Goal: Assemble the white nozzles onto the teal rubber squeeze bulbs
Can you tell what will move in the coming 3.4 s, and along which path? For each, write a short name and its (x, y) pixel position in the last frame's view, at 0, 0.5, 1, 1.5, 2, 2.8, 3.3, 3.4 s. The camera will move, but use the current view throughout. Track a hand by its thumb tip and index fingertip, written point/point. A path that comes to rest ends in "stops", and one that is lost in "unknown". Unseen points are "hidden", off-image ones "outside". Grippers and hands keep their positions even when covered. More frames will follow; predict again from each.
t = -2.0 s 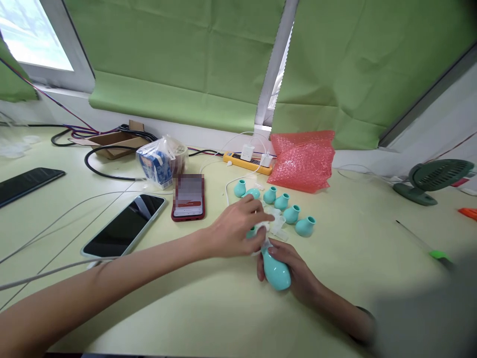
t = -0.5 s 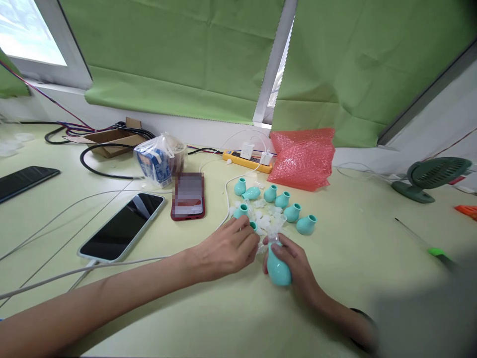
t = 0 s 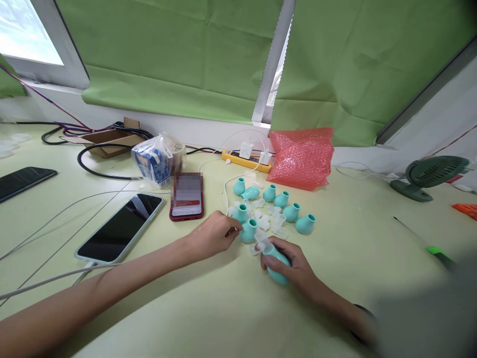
teal rubber bulb: (277, 266) (270, 305) (263, 284) (268, 250) (271, 236) (266, 238) stops
teal rubber bulb: (248, 232) (248, 232) (250, 224) (266, 210) (258, 213) (258, 213) (245, 214) (246, 213)
teal rubber bulb: (240, 213) (240, 213) (240, 213) (242, 202) (244, 204) (236, 197) stops
white charging cable: (112, 266) (112, 266) (112, 266) (134, 253) (127, 251) (185, 243) stops
left hand: (238, 232)/(244, 235) (270, 280)/(239, 292) (237, 245)/(233, 242) (247, 221)/(249, 216) (241, 212)/(248, 205) (238, 201)/(242, 195) (236, 199)/(240, 190) (237, 200)/(242, 190)
right hand: (263, 257)/(264, 262) (255, 327)/(254, 324) (249, 288)/(247, 283) (260, 235)/(260, 245) (269, 232)/(268, 229) (256, 225)/(250, 206) (245, 219)/(246, 209) (247, 218)/(253, 213)

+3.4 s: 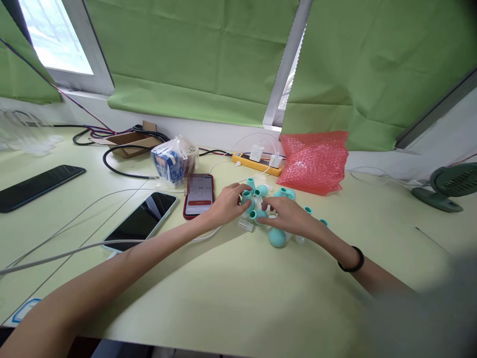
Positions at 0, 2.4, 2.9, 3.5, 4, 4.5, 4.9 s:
teal rubber bulb: (257, 215) (304, 216) stops
teal rubber bulb: (247, 199) (260, 191) (260, 191) (260, 191) (260, 186) (262, 190) (263, 189)
teal rubber bulb: (281, 193) hidden hidden (296, 191) stops
teal rubber bulb: (323, 223) (335, 231) stops
left hand: (249, 201)/(253, 192) (306, 188)/(303, 184) unknown
right hand: (259, 219)/(264, 214) (334, 229)/(333, 227) (334, 227)/(335, 225) (337, 221)/(339, 219) (334, 223)/(337, 220) (335, 223)/(337, 220) (331, 235)/(333, 228)

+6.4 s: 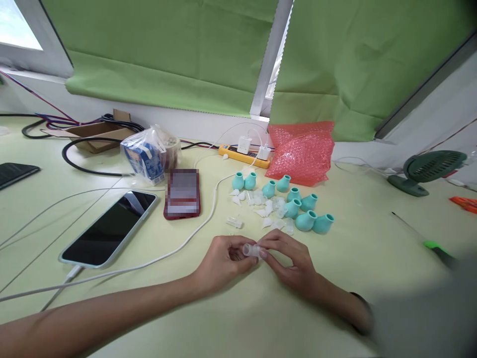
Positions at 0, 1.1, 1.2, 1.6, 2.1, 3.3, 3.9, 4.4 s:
teal rubber bulb: (305, 221) (305, 221) (305, 221) (305, 221) (305, 221) (282, 256) (279, 263) (276, 262)
clear plastic connector: (251, 251) (250, 252) (249, 251) (251, 249) (251, 251) (255, 248) (252, 257) (255, 260)
left hand: (258, 262)/(264, 256) (258, 261)/(263, 256) (257, 261)/(261, 255) (260, 258)/(262, 247) (259, 246)/(259, 247) (261, 254)/(261, 251) (261, 263)/(262, 264) (261, 269)/(264, 260)
right hand: (264, 254)/(256, 250) (260, 262)/(252, 246) (259, 262)/(251, 246) (260, 263)/(256, 237) (265, 257)/(261, 241) (275, 263)/(271, 254) (264, 269)/(265, 263) (260, 277)/(259, 254)

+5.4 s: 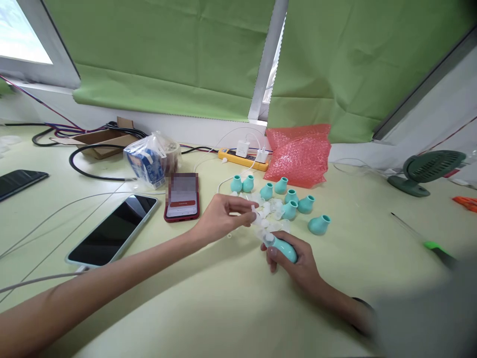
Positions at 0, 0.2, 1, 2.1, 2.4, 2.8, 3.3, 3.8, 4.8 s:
teal rubber bulb: (284, 250) (284, 252) (284, 257) (327, 205) (324, 207) stops
clear plastic connector: (268, 238) (267, 239) (266, 246) (333, 196) stops
white nozzle tip: (257, 215) (254, 229) (257, 239) (337, 190) (339, 192) stops
clear plastic connector: (232, 224) (232, 224) (232, 224) (232, 224) (232, 224) (232, 224) (232, 224) (234, 224) (250, 246)
white nozzle tip: hidden hidden hidden hidden hidden (247, 226) (247, 248) (244, 247) hidden
left hand: (256, 216)/(257, 211) (253, 227)/(255, 224) (253, 237)/(251, 237) (234, 198)/(236, 194) (231, 203)/(237, 200) (242, 227)/(247, 228) (239, 251)/(250, 247) (231, 220)/(235, 216) (241, 241)/(249, 238)
right hand: (267, 249)/(266, 246) (266, 250)/(264, 242) (267, 258)/(263, 246) (329, 197)/(331, 196) (325, 198)/(329, 195) (330, 189)/(349, 172) (269, 234)/(262, 222) (275, 233)/(271, 231) (252, 255)/(250, 244)

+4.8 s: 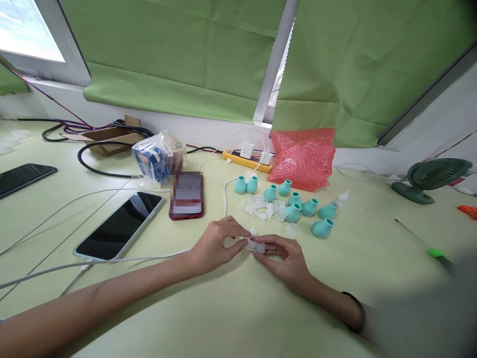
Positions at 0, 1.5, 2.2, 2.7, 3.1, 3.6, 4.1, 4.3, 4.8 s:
clear plastic connector: (255, 246) (255, 250) (258, 253) (258, 259) (259, 257) (255, 267) (255, 271) (255, 271) (249, 242)
left hand: (246, 241)/(254, 238) (242, 256)/(263, 236) (244, 258)/(257, 256) (247, 270)/(254, 271) (244, 271)/(262, 266) (262, 271)/(260, 276) (260, 280)/(265, 278) (259, 281)/(265, 278) (255, 247)/(257, 244)
right hand: (257, 256)/(255, 244) (259, 254)/(262, 247) (259, 256)/(263, 251) (260, 263)/(264, 256) (261, 262)/(267, 259) (263, 276)/(264, 271) (263, 282)/(261, 274) (262, 280)/(261, 273) (293, 216)/(299, 200)

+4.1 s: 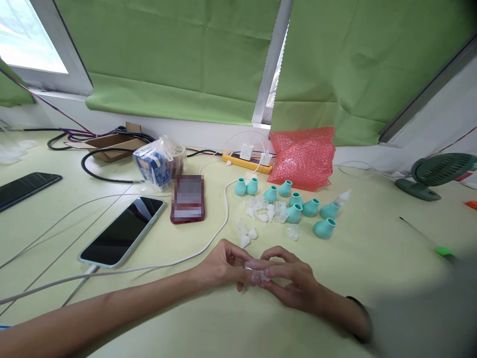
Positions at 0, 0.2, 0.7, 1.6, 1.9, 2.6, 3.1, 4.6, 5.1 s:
teal rubber bulb: (294, 214) (294, 214) (294, 214) (280, 258) (277, 259) (272, 267) (273, 271) (281, 255) (279, 259)
clear plastic connector: (256, 273) (256, 273) (249, 244) (251, 249) (252, 255) (252, 263) (258, 269) (263, 250) (262, 254)
left hand: (260, 282)/(266, 280) (260, 283)/(266, 281) (255, 249)/(257, 246) (255, 250)/(256, 249) (257, 255)/(254, 256) (257, 271)/(262, 265) (257, 276)/(264, 273) (248, 250)/(248, 247) (249, 256)/(253, 249)
right hand: (264, 284)/(261, 276) (264, 282)/(261, 275) (293, 217)/(298, 201) (268, 258)/(270, 252) (272, 257)/(268, 257) (266, 268)/(267, 272) (259, 280)/(262, 279) (267, 257)/(261, 252) (262, 261)/(259, 259)

